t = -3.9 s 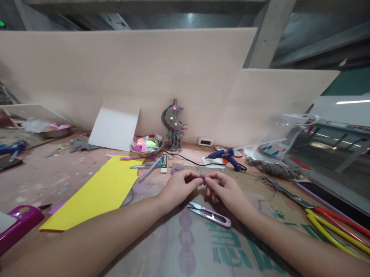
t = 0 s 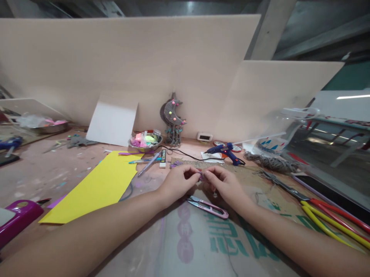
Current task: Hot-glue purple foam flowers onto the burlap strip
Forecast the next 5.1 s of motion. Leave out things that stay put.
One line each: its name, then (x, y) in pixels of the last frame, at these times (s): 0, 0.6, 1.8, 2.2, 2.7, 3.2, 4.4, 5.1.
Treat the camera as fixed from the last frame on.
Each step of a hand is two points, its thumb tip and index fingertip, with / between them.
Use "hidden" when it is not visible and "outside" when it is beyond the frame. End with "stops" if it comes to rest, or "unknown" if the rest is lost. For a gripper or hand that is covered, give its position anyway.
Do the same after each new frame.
pink thread snips: (209, 206) (209, 206) (209, 206) (209, 206) (209, 206) (209, 206) (198, 195) (210, 183)
gray yarn strand: hidden (233, 267) (233, 270) (233, 269) (233, 270) (233, 270) (202, 181) (196, 187)
left hand: (200, 175)/(201, 178) (201, 177)/(203, 180) (199, 172)/(200, 176) (196, 167)/(202, 171) (195, 169)/(198, 171) (200, 174)/(200, 178) (199, 172)/(195, 173) (198, 168)/(196, 171)
right hand: (205, 172)/(204, 177) (204, 173)/(204, 177) (204, 175)/(203, 178) (203, 176)/(201, 178) (205, 172)/(205, 175) (205, 172)/(205, 177) (211, 187)/(200, 182) (202, 182)/(200, 186)

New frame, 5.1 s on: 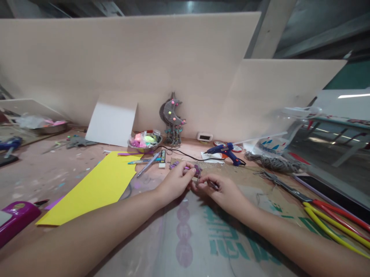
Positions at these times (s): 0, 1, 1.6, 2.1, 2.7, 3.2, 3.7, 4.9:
pink thread snips: (209, 183) (209, 167) (208, 170) (207, 170) (207, 170) (207, 170) (210, 165) (209, 176)
gray yarn strand: (195, 187) (202, 189) stops
right hand: (202, 183)/(199, 187) (213, 174)/(207, 161) (213, 175)/(207, 164) (212, 176)/(206, 163) (212, 177)/(206, 166) (211, 178)/(205, 168) (214, 173)/(209, 162) (209, 176)/(207, 173)

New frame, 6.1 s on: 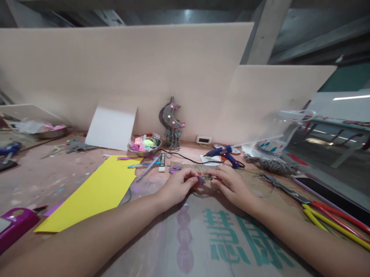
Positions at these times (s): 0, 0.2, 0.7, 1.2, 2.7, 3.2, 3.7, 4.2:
right hand: (212, 180)/(205, 174) (212, 181)/(204, 174) (212, 179)/(205, 175) (211, 176)/(204, 166) (209, 178)/(204, 176) (207, 180)/(204, 183) (229, 160)/(229, 173) (214, 172)/(215, 179)

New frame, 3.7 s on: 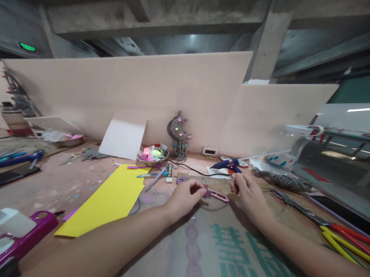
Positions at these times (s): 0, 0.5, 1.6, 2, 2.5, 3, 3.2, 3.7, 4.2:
purple foam flower: (208, 193) (208, 191) (209, 194) (210, 194) (209, 194) (209, 196) (210, 194) (203, 185) (209, 191)
left hand: (206, 190)/(206, 193) (205, 190)/(206, 191) (206, 192)/(207, 195) (207, 194)/(210, 196) (207, 194)/(209, 195) (208, 194)/(209, 197) (208, 195)/(211, 194) (201, 184)/(201, 188) (206, 190)/(208, 190)
right hand: (236, 174)/(237, 188) (222, 186)/(223, 193) (213, 195)/(213, 200) (214, 193)/(213, 199) (213, 194)/(213, 199) (212, 197)/(211, 200) (214, 193)/(213, 198) (224, 181)/(224, 190) (214, 192)/(213, 197)

